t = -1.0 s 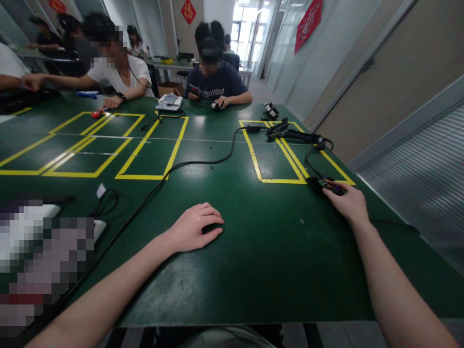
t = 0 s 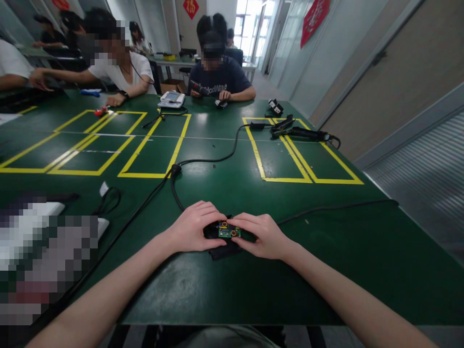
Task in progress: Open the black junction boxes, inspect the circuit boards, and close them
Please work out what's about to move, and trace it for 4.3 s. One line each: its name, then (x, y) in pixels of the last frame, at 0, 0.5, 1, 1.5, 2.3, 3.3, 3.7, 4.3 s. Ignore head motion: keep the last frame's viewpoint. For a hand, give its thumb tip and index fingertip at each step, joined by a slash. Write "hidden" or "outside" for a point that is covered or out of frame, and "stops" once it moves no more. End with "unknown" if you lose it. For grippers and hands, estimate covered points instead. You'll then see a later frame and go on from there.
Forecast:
green circuit board with black cable: (230, 231) (227, 230) (227, 228) (227, 224) (225, 222) (225, 216) (226, 212) (227, 211)
black junction box base: (224, 250) (222, 251) (222, 248) (223, 245) (222, 240) (226, 230) (227, 226) (228, 226)
black junction box lid: (223, 219) (226, 212) (227, 211) (228, 210) (227, 207) (226, 202) (226, 199) (226, 196)
left hand: (227, 242)/(226, 224) (225, 247)/(231, 219) (222, 242)/(226, 216) (222, 240)/(225, 216) (223, 232)/(222, 213) (213, 216)/(220, 211) (210, 214)/(219, 210) (211, 210)/(214, 208)
right hand: (234, 237)/(224, 224) (231, 236)/(222, 223) (229, 238)/(229, 222) (230, 230)/(231, 221) (229, 225)/(230, 219) (235, 222)/(227, 211) (235, 217)/(228, 208) (243, 213)/(241, 210)

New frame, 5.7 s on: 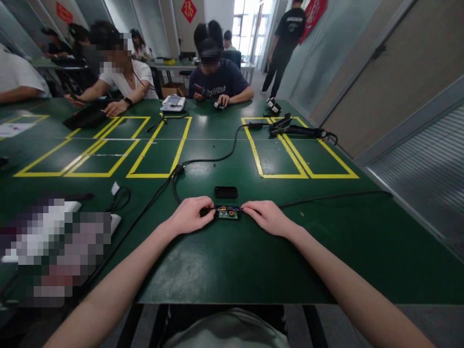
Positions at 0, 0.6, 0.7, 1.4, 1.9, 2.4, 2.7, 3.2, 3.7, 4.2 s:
black junction box lid: (226, 192) (226, 192) (226, 192) (226, 192) (225, 191) (228, 201) (229, 203) (229, 206) (229, 211) (229, 214)
left hand: (212, 212)/(211, 214) (214, 207)/(211, 214) (215, 208)/(212, 214) (217, 208)/(211, 215) (216, 207)/(220, 194) (217, 209)/(221, 206) (215, 205)/(221, 206) (221, 221)/(220, 203) (220, 223)/(225, 213) (221, 222)/(226, 215)
right hand: (243, 209)/(239, 213) (241, 207)/(243, 216) (240, 207)/(242, 215) (239, 206)/(239, 207) (241, 202)/(234, 195) (239, 205)/(232, 198) (240, 205)/(233, 196) (239, 209)/(232, 205) (238, 219)/(235, 216) (237, 223)/(233, 214)

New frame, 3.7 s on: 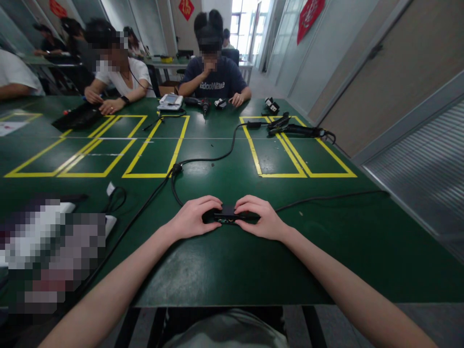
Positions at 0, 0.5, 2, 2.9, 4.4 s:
left hand: (219, 223)/(223, 213) (220, 223)/(224, 215) (225, 218)/(222, 210) (230, 218)/(234, 203) (232, 220)/(227, 209)
right hand: (237, 220)/(234, 216) (235, 223)/(232, 214) (234, 220)/(229, 208) stops

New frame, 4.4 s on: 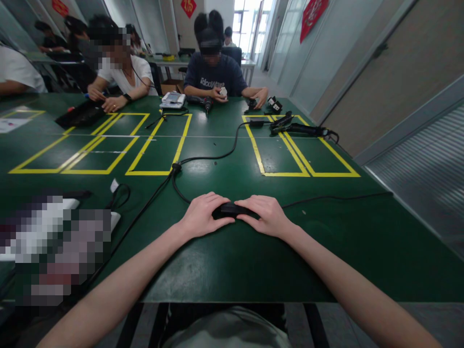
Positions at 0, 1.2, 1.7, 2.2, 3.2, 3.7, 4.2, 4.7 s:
green circuit board with black cable: hidden hidden hidden (327, 177) (332, 175) (341, 174) (294, 195) (234, 220)
black junction box base: (231, 214) hidden hidden (330, 183) (325, 180) (324, 179) (285, 203) (232, 235)
black junction box lid: (231, 208) hidden hidden (336, 175) hidden hidden hidden (223, 217)
left hand: (235, 218)/(230, 207) (228, 214)/(235, 204) (228, 214)/(234, 207) (228, 216)/(234, 210) (228, 216)/(233, 212) (229, 217)/(233, 213) (229, 217)/(233, 214) (232, 231)/(235, 212)

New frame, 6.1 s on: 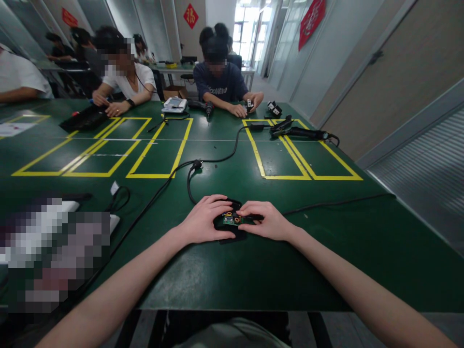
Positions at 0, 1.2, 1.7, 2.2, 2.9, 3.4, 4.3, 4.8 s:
green circuit board with black cable: (232, 218) (230, 210) (230, 208) (231, 205) (234, 216) stops
black junction box base: (232, 235) (234, 223) (233, 221) (235, 221) (235, 221) (233, 217) stops
black junction box lid: (233, 206) (234, 195) stops
left hand: (234, 238)/(237, 212) (219, 211)/(226, 201) (220, 209)/(223, 203) (220, 205)/(216, 206) (217, 214)/(219, 216) (216, 213)/(217, 213) (219, 212)/(219, 214) (219, 211)/(216, 218)
right hand: (239, 229)/(237, 220) (240, 215)/(234, 203) (238, 212)/(233, 199) (250, 204)/(249, 206) (251, 212)/(251, 214) (249, 213)/(244, 213) (245, 209)/(249, 216) (244, 208)/(248, 215)

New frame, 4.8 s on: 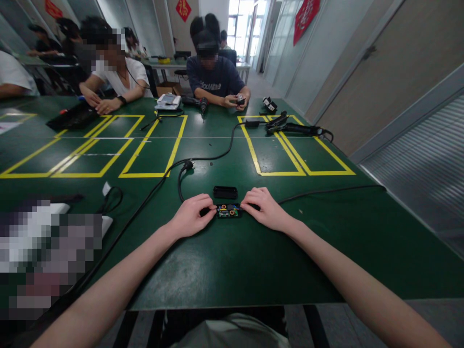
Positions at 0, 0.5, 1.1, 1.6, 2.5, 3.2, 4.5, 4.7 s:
black junction box lid: (225, 192) (225, 192) (225, 192) (225, 193) (229, 198) (228, 201) (230, 208) (229, 207)
left hand: (215, 209)/(212, 216) (212, 211)/(211, 216) (213, 212)/(212, 217) (221, 214)/(220, 195) (220, 220)/(224, 191) (221, 219)/(226, 189) (221, 218)/(224, 208) (221, 216)/(226, 205)
right hand: (240, 205)/(243, 212) (237, 204)/(244, 212) (237, 203)/(244, 211) (242, 197)/(233, 193) (237, 202)/(235, 199) (239, 203)/(235, 198) (236, 219)/(240, 213) (236, 218)/(233, 207)

